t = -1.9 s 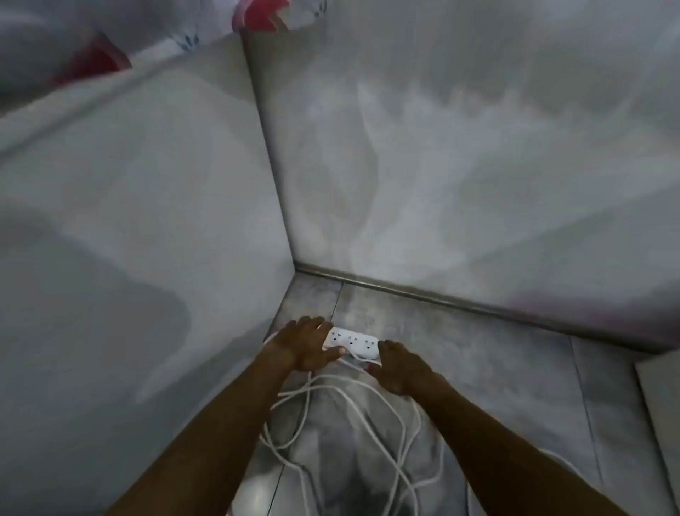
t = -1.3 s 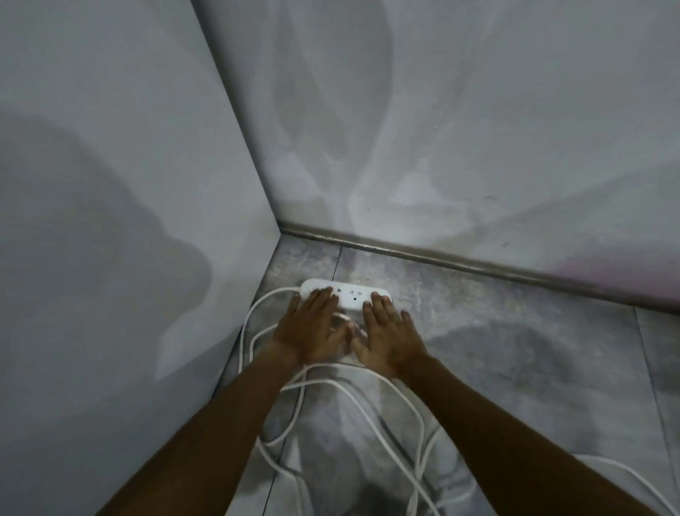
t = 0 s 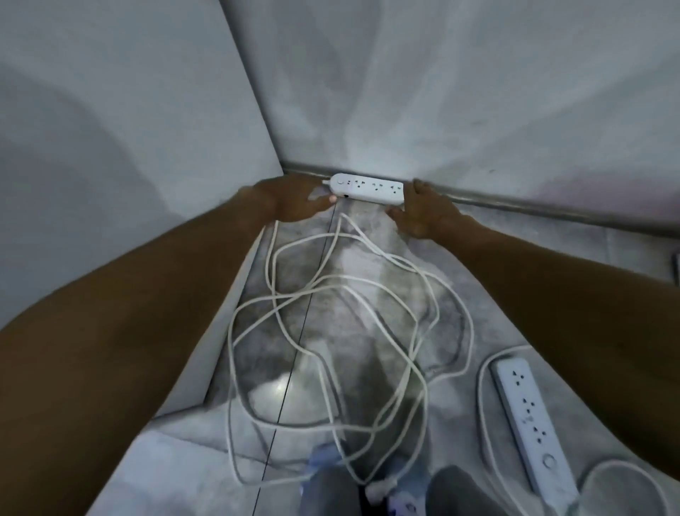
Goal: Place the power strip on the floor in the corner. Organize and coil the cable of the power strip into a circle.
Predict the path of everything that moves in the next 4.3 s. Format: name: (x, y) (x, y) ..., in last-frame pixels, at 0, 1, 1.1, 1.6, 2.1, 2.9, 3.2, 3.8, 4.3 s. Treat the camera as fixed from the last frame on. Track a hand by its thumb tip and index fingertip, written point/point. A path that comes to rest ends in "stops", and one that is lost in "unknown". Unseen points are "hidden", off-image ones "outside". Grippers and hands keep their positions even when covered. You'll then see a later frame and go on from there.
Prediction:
long white power cable: (345, 340) (345, 340) (345, 317) (363, 326) (379, 329) (399, 262) (377, 278) (359, 296) (342, 285)
left hand: (335, 200)/(333, 187) (372, 404)/(357, 356) (367, 390)/(351, 342) (333, 213)/(327, 184) (452, 213)/(293, 272) (91, 97)/(102, 184) (177, 80)/(209, 142) (325, 211)/(337, 253) (315, 194)/(265, 235)
right hand: (387, 206)/(408, 185) (429, 430)/(423, 414) (421, 414)/(422, 404) (399, 213)/(413, 193) (418, 218)/(461, 204) (678, 250)/outside (531, 238)/(519, 251) (336, 250)/(358, 204) (396, 251)/(425, 265)

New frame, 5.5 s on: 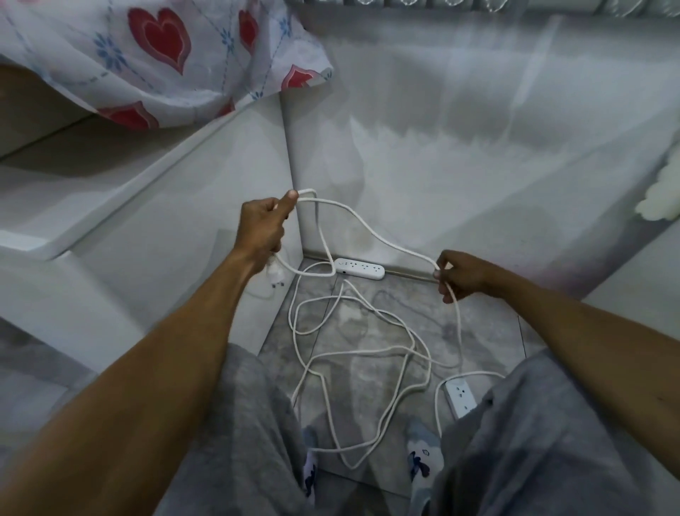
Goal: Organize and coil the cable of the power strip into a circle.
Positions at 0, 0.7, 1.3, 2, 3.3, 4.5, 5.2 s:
long white power cable: (340, 266) (339, 289) (339, 286) (358, 284) (367, 292) (318, 272) (300, 245)
left hand: (295, 192)/(283, 221) (354, 237)/(356, 257) (341, 246)/(332, 260) (335, 282)/(333, 280) (369, 257)/(356, 270) (314, 228)/(302, 246) (269, 206)/(254, 230)
right hand: (438, 275)/(442, 276) (349, 256)/(359, 237) (343, 266)/(351, 267) (379, 261)/(391, 257) (373, 262)/(393, 248) (418, 306)/(433, 304) (459, 278)/(475, 287)

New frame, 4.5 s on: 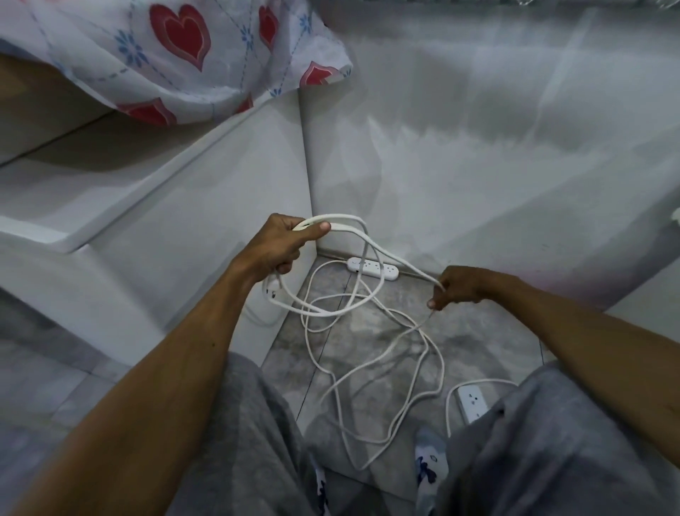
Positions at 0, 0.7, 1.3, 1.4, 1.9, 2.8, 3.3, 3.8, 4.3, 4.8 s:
long white power cable: (331, 268) (314, 240) (356, 249) (358, 259) (358, 285) (360, 267) (371, 276) (351, 261) (339, 222) (306, 221)
left hand: (328, 223)/(316, 241) (284, 200)/(269, 223) (371, 222)/(360, 248) (374, 226)/(362, 253) (368, 241)/(361, 262) (338, 220)/(326, 233) (363, 246)/(347, 260) (341, 211)/(326, 240) (295, 181)/(299, 213) (258, 186)/(268, 210)
right hand: (433, 306)/(448, 305) (477, 279)/(493, 289) (343, 305)/(349, 304) (340, 295)/(344, 291) (351, 261)/(365, 239) (385, 236)/(390, 244) (383, 230)/(404, 250) (394, 291)/(388, 275) (429, 313)/(432, 308) (450, 275)/(449, 276)

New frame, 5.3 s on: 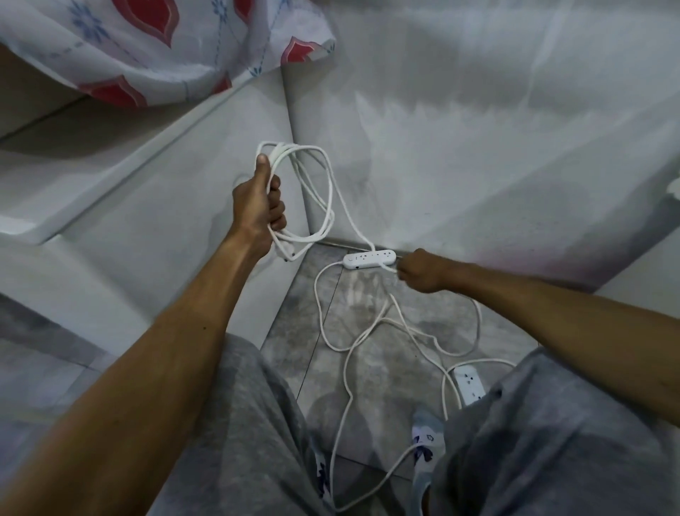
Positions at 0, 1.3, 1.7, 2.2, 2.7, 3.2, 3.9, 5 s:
long white power cable: (300, 200) (336, 246) (339, 248) (335, 260) (325, 223) (327, 182) (285, 174) (349, 254)
left hand: (265, 158)/(277, 188) (358, 228)/(335, 240) (359, 229)/(336, 239) (355, 240)/(339, 252) (326, 194)/(311, 209) (301, 137)/(284, 165) (267, 131)/(260, 162) (389, 209)/(356, 236)
right hand: (402, 270)/(406, 274) (416, 260)/(433, 262) (426, 264)/(431, 277) (413, 254)/(414, 252) (387, 250)/(393, 257) (381, 279)/(384, 275) (385, 291)/(393, 300) (356, 230)/(344, 201)

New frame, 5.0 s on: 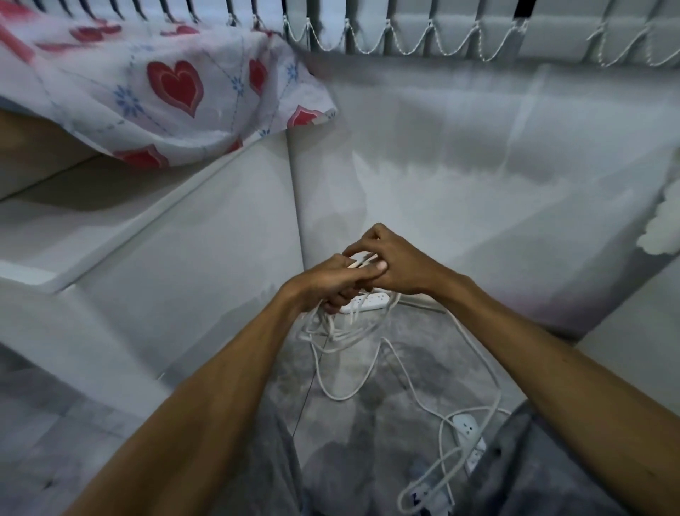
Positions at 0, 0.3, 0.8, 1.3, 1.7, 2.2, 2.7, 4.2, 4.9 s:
long white power cable: (348, 303) (339, 308) (342, 319) (329, 260) (326, 254) (326, 251) (316, 251) (334, 305) (340, 309)
left hand: (387, 262)/(356, 287) (363, 286)/(339, 289) (340, 288)/(330, 288) (318, 226)/(299, 242) (309, 219)/(296, 235) (307, 216)/(291, 234) (300, 218)/(286, 238) (356, 261)/(341, 288) (359, 287)/(349, 290)
right hand: (356, 280)/(344, 252) (360, 295)/(356, 265) (349, 279)/(361, 274) (381, 336)/(394, 313) (399, 367)/(395, 358) (424, 420)/(407, 421) (429, 337)/(431, 341) (339, 288)/(350, 259) (355, 288)/(366, 271)

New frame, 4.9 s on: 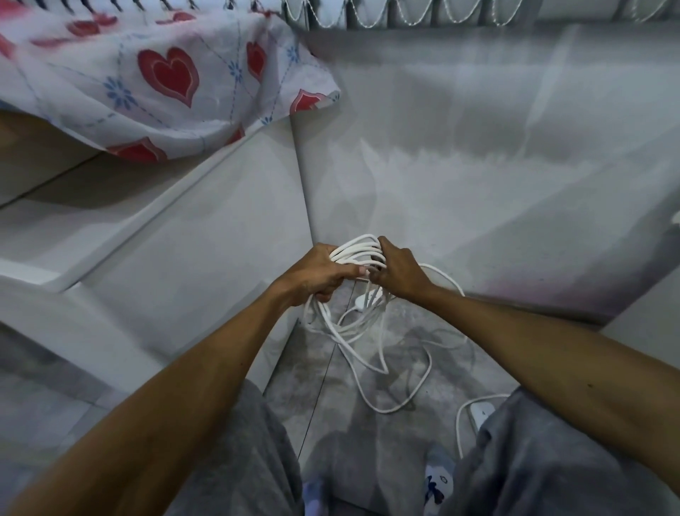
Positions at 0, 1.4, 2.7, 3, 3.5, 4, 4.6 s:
small white power strip: (370, 298) (370, 298) (370, 298) (370, 298) (369, 288) (370, 276) (372, 268)
long white power cable: (348, 298) (350, 299) (331, 300) (328, 293) (352, 342) (346, 332) (350, 301)
left hand: (367, 275)/(356, 278) (358, 281)/(337, 286) (351, 277)/(320, 283) (342, 275)/(317, 283) (360, 353)/(343, 352) (351, 329)/(337, 331) (345, 281)/(329, 294)
right hand: (364, 276)/(374, 258) (379, 298)/(384, 269) (420, 317)/(418, 315) (429, 305)/(432, 301) (382, 316)/(390, 304) (374, 302)/(381, 285) (415, 311)/(417, 307)

